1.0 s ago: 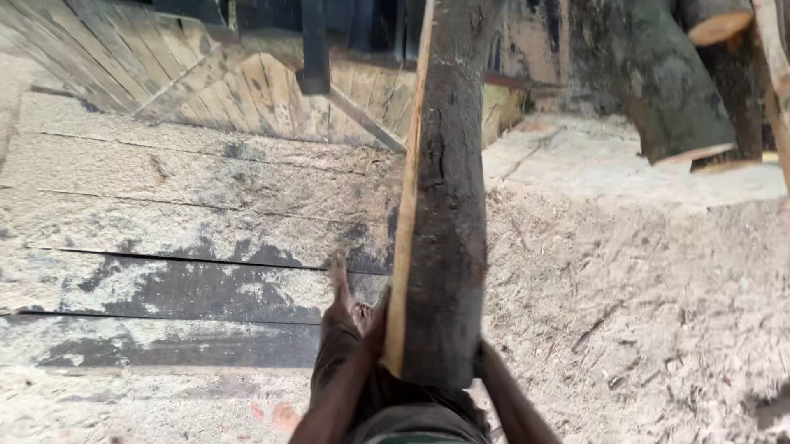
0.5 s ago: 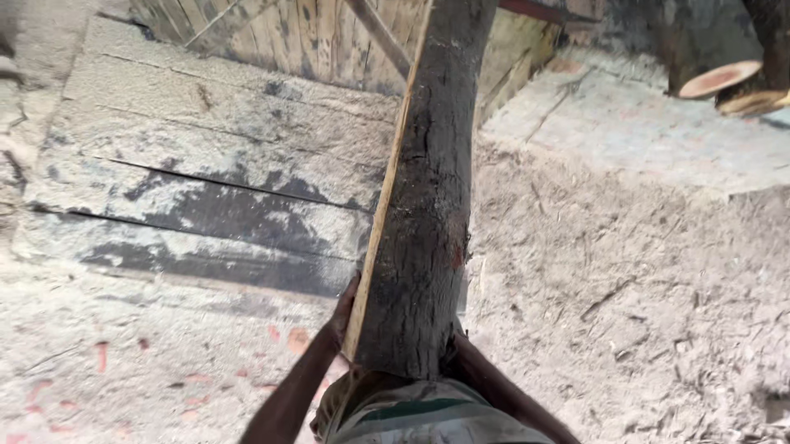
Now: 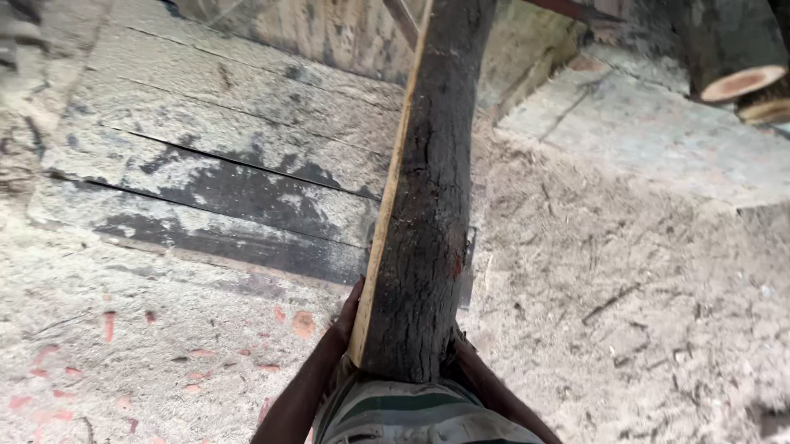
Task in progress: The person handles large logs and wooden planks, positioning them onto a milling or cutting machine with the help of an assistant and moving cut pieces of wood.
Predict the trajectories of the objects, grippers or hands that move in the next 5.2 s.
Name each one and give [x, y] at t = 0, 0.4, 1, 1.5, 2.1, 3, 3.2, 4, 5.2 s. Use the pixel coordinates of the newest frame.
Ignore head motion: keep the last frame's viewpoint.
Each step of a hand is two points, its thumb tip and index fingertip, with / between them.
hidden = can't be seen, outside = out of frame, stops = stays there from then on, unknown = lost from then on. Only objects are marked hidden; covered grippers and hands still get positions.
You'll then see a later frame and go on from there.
long dark-barked log with one sawn side: [430, 179] [416, 176] [415, 175] [420, 178] [424, 174] [424, 160] [429, 157] [436, 149] [409, 80]
left hand: [361, 282]/[390, 290] [347, 269]/[377, 275] [345, 270]/[354, 268] [352, 267]/[367, 268] [353, 268]/[363, 268] [350, 256]/[368, 259] [355, 254]/[372, 257] [360, 248]/[356, 239] [372, 226]/[335, 182]

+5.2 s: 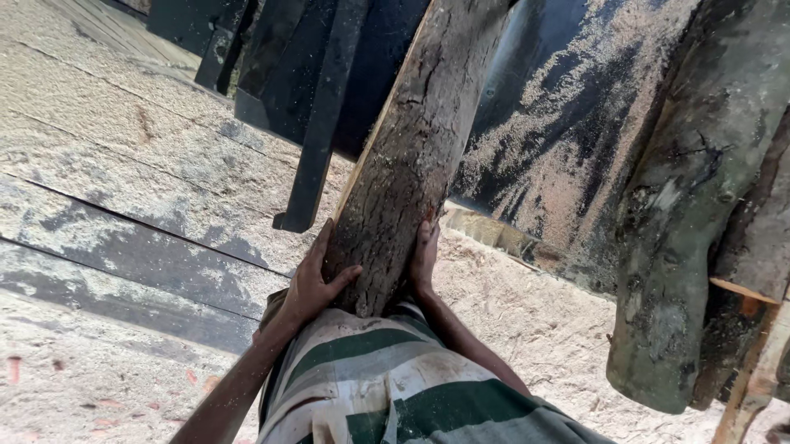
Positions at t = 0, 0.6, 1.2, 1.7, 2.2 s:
long dark-barked log with one sawn side: [420, 136] [431, 56] [434, 14] outside outside
left hand: [359, 271]/[328, 218] [395, 177]/[351, 126] [396, 87]/[357, 53] outside outside
right hand: [426, 226]/[436, 217] [451, 143]/[457, 146] [459, 81]/[460, 83] [487, 33]/[480, 31] [498, 39]/[498, 27]

